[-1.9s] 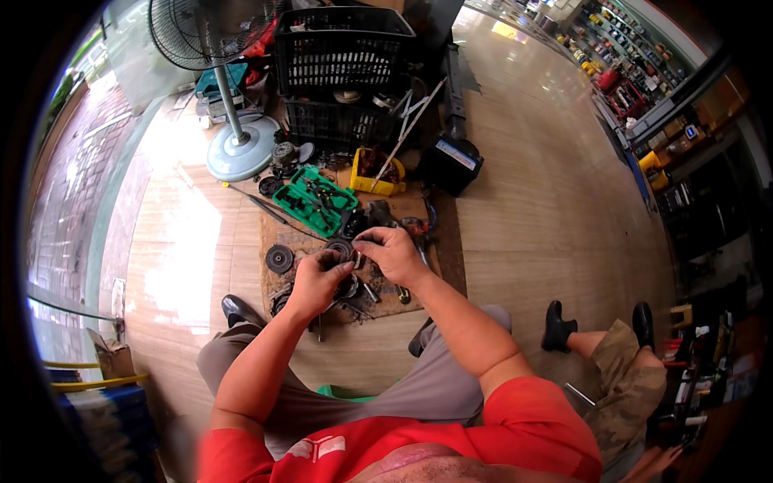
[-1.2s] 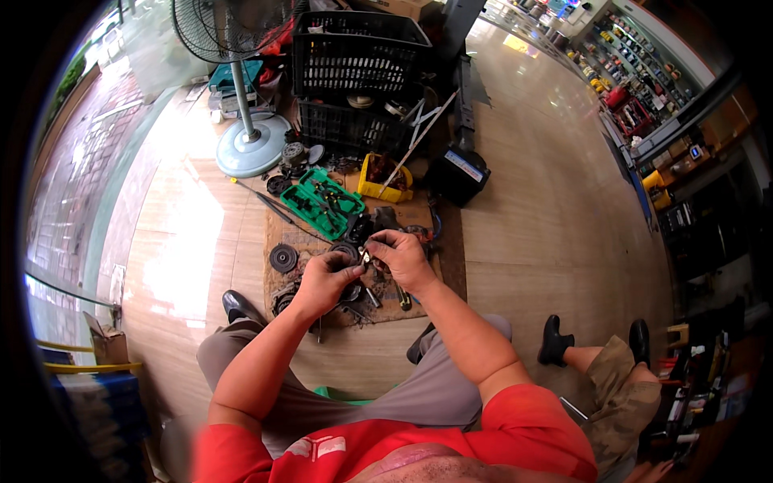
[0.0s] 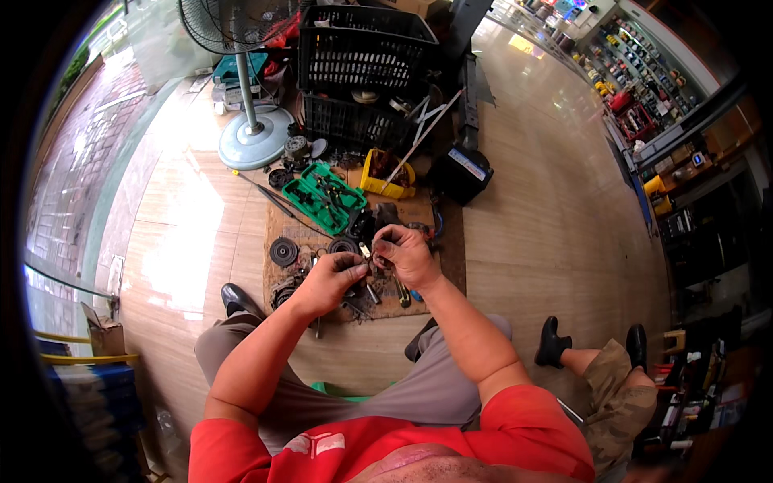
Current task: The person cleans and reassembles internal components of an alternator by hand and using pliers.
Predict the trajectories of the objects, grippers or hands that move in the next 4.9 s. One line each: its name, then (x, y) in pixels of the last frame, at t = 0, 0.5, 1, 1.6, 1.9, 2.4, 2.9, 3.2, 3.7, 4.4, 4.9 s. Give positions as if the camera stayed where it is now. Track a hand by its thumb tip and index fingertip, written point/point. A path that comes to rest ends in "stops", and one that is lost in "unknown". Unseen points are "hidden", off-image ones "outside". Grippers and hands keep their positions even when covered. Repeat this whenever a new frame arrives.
thin red wire: (372, 257) (372, 258) (368, 258) (367, 253) (368, 251) (367, 248) (378, 244) (376, 244) (374, 247) (367, 244) (367, 241)
left hand: (367, 267)/(369, 271) (367, 266)/(369, 271) (366, 269)/(367, 272) (362, 258)/(367, 265) (363, 259)/(369, 265) (360, 256)/(366, 261) (349, 248)/(362, 255) (353, 251)/(364, 257) (360, 256)/(367, 262) (354, 255)/(349, 250) (345, 248)/(341, 246)
right hand: (378, 243)/(375, 243) (373, 243)/(371, 243) (372, 246)/(370, 246) (388, 224)/(370, 234) (373, 237)/(369, 240) (376, 233)/(369, 238) (392, 225)/(389, 230) (391, 226)/(388, 230) (383, 231)/(379, 234) (380, 234)/(375, 238) (384, 228)/(379, 232)

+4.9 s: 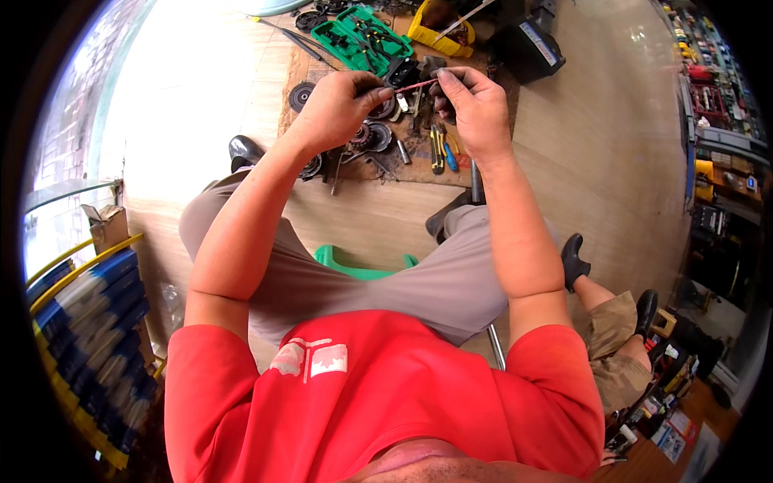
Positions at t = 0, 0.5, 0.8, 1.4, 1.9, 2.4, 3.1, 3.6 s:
thin red wire: (415, 86) (416, 83) (403, 81) (412, 80) (417, 83) (398, 80) stops
left hand: (384, 91)/(378, 89) (383, 88)/(375, 86) (374, 78)/(364, 78) (381, 80)/(376, 82) (383, 92)/(378, 93) (370, 84)/(369, 86) stops
right hand: (442, 73)/(434, 78) (439, 75)/(432, 80) (427, 84)/(423, 87) (438, 79)/(433, 82) (437, 84)/(432, 85) (426, 83)/(425, 82) stops

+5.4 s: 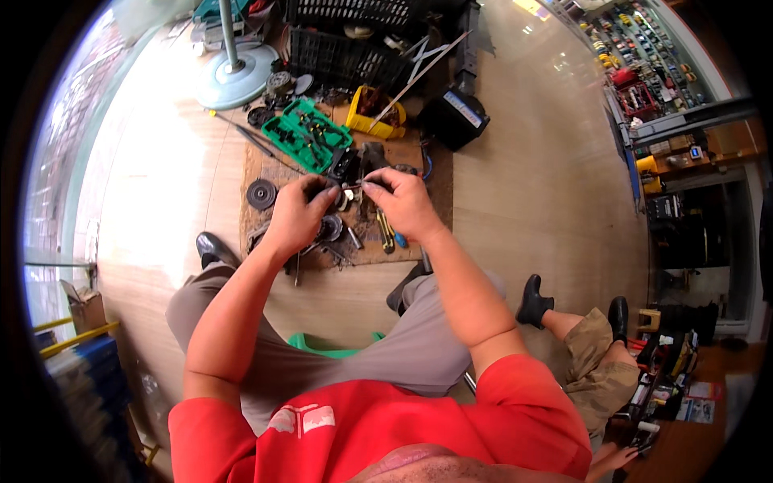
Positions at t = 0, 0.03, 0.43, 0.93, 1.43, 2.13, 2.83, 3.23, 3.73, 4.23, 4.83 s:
alternator rotor: (314, 225) (314, 225) (314, 225) (314, 225) (314, 225) (319, 215) (325, 206) (354, 198) (302, 187) hidden hidden
slim dark metal tool: (337, 252) (337, 252) (337, 252) (337, 252) (337, 252) (337, 252) (337, 252) (337, 252) (337, 252) (336, 254) (357, 248)
left hand: (334, 191)/(329, 193) (333, 190)/(328, 192) (315, 180)/(307, 171) (266, 193)/(254, 164) (251, 249)/(251, 196) (265, 199)/(252, 185) (246, 185)/(243, 183) (315, 168)/(314, 170) (276, 140)/(306, 145) (206, 119)/(225, 146) (203, 119)/(223, 147)
right hand: (366, 189)/(367, 183) (366, 190)/(366, 185) (368, 185)/(367, 186) (373, 101)/(377, 105) (363, 96)/(369, 93) (324, 233)/(332, 212) (319, 221)/(336, 187) (358, 218)/(376, 158) (327, 185)/(333, 150) (347, 262)/(349, 257) (355, 236)/(355, 241)

